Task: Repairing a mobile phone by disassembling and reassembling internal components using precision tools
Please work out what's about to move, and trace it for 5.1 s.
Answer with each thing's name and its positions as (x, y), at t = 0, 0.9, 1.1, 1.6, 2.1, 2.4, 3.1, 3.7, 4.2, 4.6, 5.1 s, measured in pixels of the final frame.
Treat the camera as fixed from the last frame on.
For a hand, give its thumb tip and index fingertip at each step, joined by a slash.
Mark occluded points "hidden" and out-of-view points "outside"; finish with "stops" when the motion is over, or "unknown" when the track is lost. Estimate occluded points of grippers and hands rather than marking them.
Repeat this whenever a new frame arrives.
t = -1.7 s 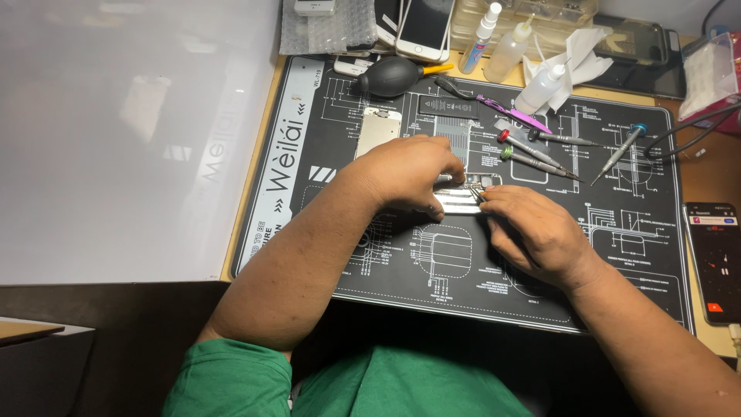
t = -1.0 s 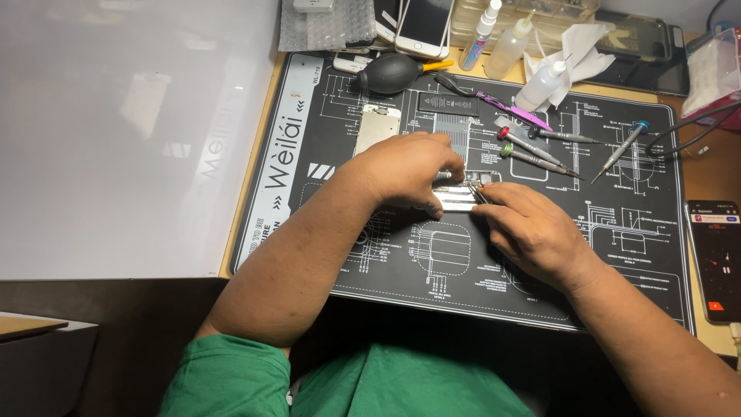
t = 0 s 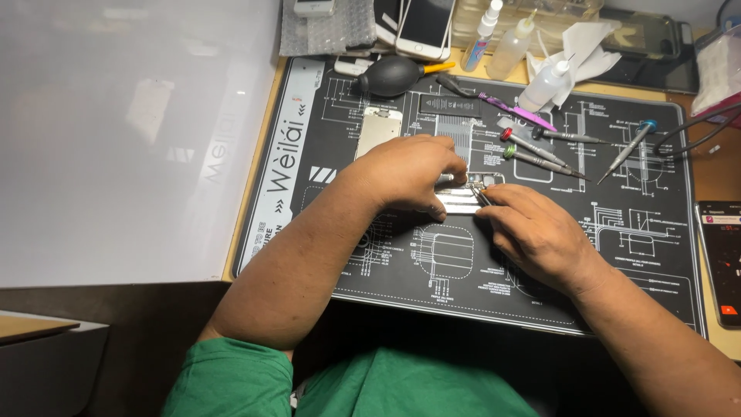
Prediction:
opened phone chassis: (459, 196) (459, 195) (459, 195) (460, 194) (462, 195) (470, 197) (474, 197) (466, 193) (455, 203) stops
black metal tweezers: (483, 198) (484, 197) (484, 198) (487, 196) (494, 196) (534, 224) (557, 189) (544, 203) (489, 205) (495, 211) (483, 198)
left hand: (442, 219)/(457, 186) (441, 219)/(456, 186) (440, 220)/(455, 185) (441, 219)/(455, 185) (459, 207)/(470, 180) (464, 212)/(480, 179) (464, 209)/(492, 178) (453, 223)/(475, 156) (444, 183)/(456, 162) stops
right hand: (490, 224)/(481, 210) (493, 221)/(482, 211) (493, 220)/(483, 211) (490, 221)/(484, 208) (500, 219)/(492, 211) (514, 211)/(506, 209) (541, 183)/(543, 172) (531, 195)/(525, 172) (485, 215)/(481, 205) (485, 212)/(479, 201) (480, 213)/(477, 200)

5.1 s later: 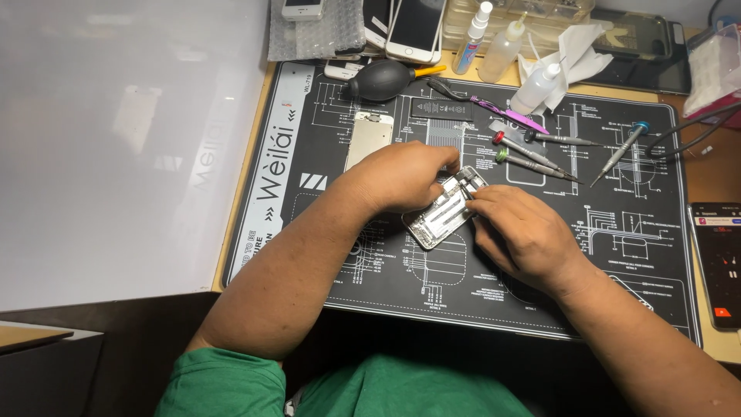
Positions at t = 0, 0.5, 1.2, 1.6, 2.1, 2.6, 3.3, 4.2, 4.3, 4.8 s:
opened phone chassis: (447, 210) (446, 210) (449, 203) (448, 201) (443, 197) (455, 204) (457, 200) (458, 199) (458, 199) (464, 213)
black metal tweezers: (475, 204) (471, 201) (490, 200) (517, 217) (530, 216) (544, 203) (547, 167) (564, 180) (565, 180) (504, 243)
left hand: (436, 188)/(448, 172) (442, 193)/(450, 171) (443, 198)/(457, 168) (439, 192)/(467, 178) (418, 220)/(428, 178) (430, 225)/(439, 185) (429, 214)/(441, 165) (418, 227)/(435, 173) (418, 228)/(435, 175) (425, 226)/(446, 187)
right hand: (472, 219)/(469, 206) (478, 218)/(469, 205) (502, 216)/(489, 209) (505, 214)/(498, 202) (516, 207)/(519, 196) (519, 205)/(524, 182) (547, 183)/(530, 167) (552, 175)/(546, 162) (550, 174)/(546, 160) (490, 210)/(493, 199)

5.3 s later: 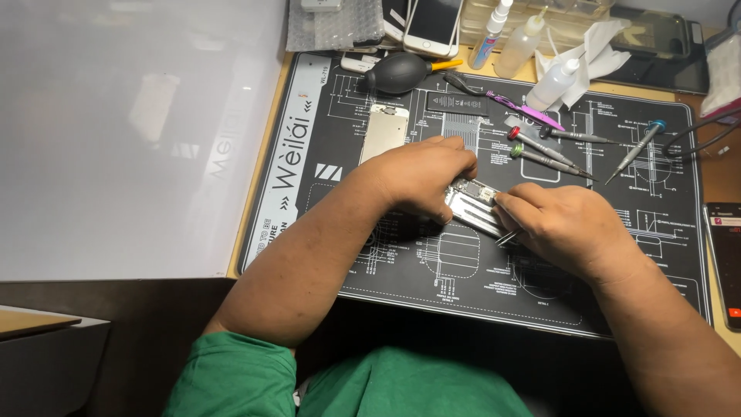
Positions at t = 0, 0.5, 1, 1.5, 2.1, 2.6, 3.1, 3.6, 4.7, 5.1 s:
opened phone chassis: (475, 207) (474, 207) (471, 205) (470, 206) (476, 209) (481, 210) (483, 192) stops
black metal tweezers: (508, 237) (497, 233) hidden hidden hidden (520, 195) (534, 143) (515, 164) (485, 167) (485, 166)
left hand: (442, 222)/(465, 180) (440, 218)/(466, 182) (441, 218)/(463, 183) (442, 219)/(464, 182) (441, 218)/(465, 182) (440, 218)/(464, 180) (444, 202)/(473, 141) (436, 191)/(468, 147) (437, 193)/(463, 158) (438, 194)/(462, 156)
right hand: (502, 208)/(505, 203) (517, 210)/(517, 217) (510, 208)/(510, 219) (506, 202)/(508, 216) (511, 199)/(513, 213) (507, 188)/(515, 169) (517, 149)/(516, 136) (503, 181)/(495, 153) (498, 175)/(493, 163) (499, 175)/(492, 162)

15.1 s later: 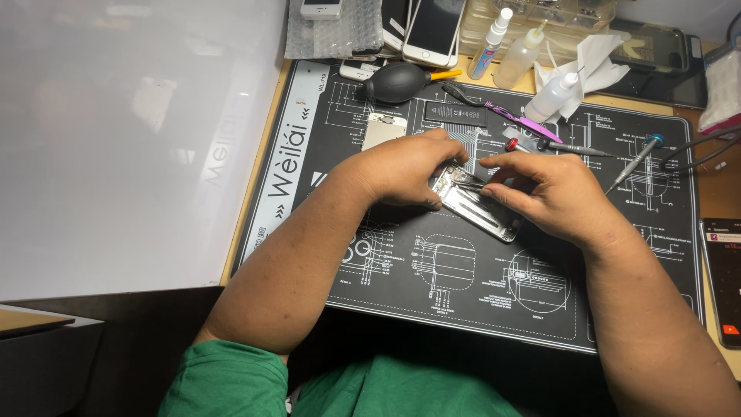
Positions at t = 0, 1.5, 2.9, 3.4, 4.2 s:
opened phone chassis: (476, 203) (459, 192) (475, 204) (475, 203) (476, 211)
black metal tweezers: (482, 185) (464, 212) (509, 168) (511, 167) (494, 156)
left hand: (435, 207)/(463, 166) (433, 200)/(451, 189) (433, 203)/(450, 188) (433, 204)/(450, 187) (436, 215)/(441, 198)
right hand: (487, 193)/(481, 166) (477, 201)/(488, 202) (501, 184)/(502, 190) (501, 182)/(501, 190) (500, 161)/(506, 155)

